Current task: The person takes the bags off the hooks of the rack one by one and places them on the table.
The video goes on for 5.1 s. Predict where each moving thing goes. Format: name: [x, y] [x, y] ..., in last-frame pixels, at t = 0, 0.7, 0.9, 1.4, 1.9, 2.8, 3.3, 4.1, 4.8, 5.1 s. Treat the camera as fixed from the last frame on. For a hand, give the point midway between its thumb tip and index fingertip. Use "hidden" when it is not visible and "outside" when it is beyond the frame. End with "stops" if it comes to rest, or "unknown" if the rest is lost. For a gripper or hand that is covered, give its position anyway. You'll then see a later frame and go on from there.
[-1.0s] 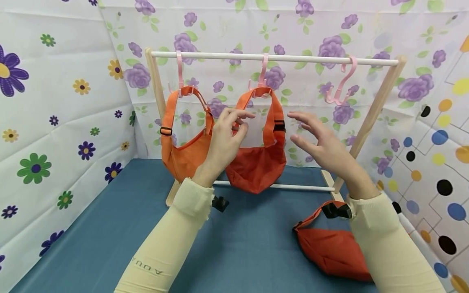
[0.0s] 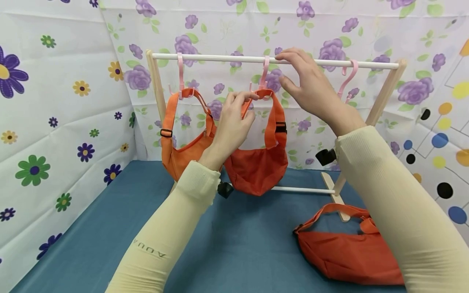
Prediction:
dark red-orange shoulder bag: [256, 169] [254, 171] [255, 170] [257, 170] [255, 169] [248, 160] [252, 161] [251, 173] [247, 173] [245, 174]
left hand: [251, 106] [244, 107] [242, 109] [238, 119] [235, 122] [245, 87] [252, 83] [253, 89] stops
right hand: [273, 70] [261, 62] [259, 62] [258, 64] [259, 63] [259, 63] [259, 64] [258, 64] [265, 60] [281, 79]

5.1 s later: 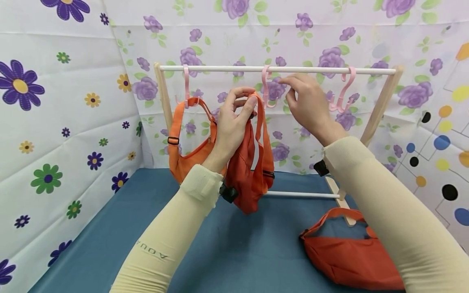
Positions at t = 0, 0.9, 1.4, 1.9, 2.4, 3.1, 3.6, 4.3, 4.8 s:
dark red-orange shoulder bag: [249, 177] [252, 180] [254, 187] [250, 188] [256, 195] [257, 205] [256, 216] [247, 233] [244, 241]
left hand: [252, 96] [254, 98] [253, 101] [227, 120] [211, 148] [211, 175] [209, 181] [201, 194] [198, 202]
right hand: [281, 86] [274, 175] [262, 191] [280, 182] [295, 174] [295, 174] [294, 189] [288, 208] [285, 218]

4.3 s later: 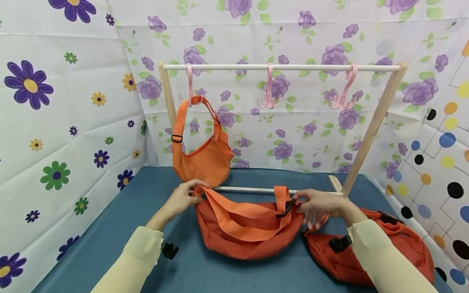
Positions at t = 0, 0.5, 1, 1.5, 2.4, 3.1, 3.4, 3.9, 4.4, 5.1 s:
dark red-orange shoulder bag: [249, 230] [246, 238] [245, 248] [247, 248] stops
left hand: [204, 191] [202, 200] [199, 211] [202, 216] [205, 216] [209, 207] [210, 205] [213, 202] [214, 194] [214, 181]
right hand: [290, 206] [287, 215] [288, 225] [287, 226] [289, 226] [289, 219] [289, 215] [284, 208] [282, 196] [279, 184]

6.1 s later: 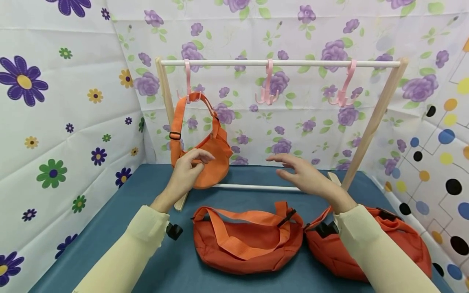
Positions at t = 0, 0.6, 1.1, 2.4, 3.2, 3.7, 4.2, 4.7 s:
left hand: [206, 160] [201, 136] [193, 117] [184, 83] [189, 64] [190, 62] [192, 67] [192, 68]
right hand: [267, 165] [262, 158] [259, 155] unknown

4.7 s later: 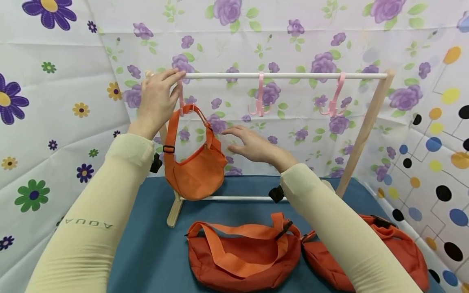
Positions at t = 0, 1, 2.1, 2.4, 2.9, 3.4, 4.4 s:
bright orange crescent bag: [196, 175] [198, 176] [196, 182] [198, 185] [206, 184] [204, 181] [215, 191]
right hand: [221, 140] [208, 130] [203, 135] [208, 139] [208, 119] [199, 118] [203, 124]

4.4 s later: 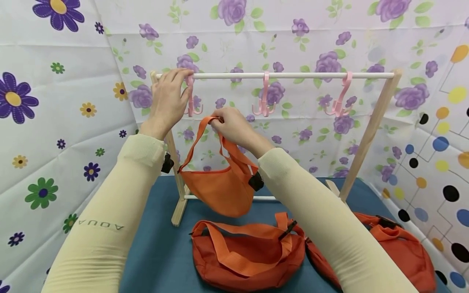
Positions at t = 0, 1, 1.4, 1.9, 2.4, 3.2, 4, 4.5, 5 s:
bright orange crescent bag: [220, 190] [228, 190] [228, 186] [216, 182] [213, 178] [200, 180] [181, 185] [162, 201] [154, 216]
left hand: [192, 80] [192, 161] [192, 167] [182, 143] [175, 138] [163, 135] [140, 135] [125, 148] [121, 162]
right hand: [208, 124] [222, 121] [235, 124] [248, 148] [249, 155] [240, 165] [223, 163] [207, 174] [205, 185]

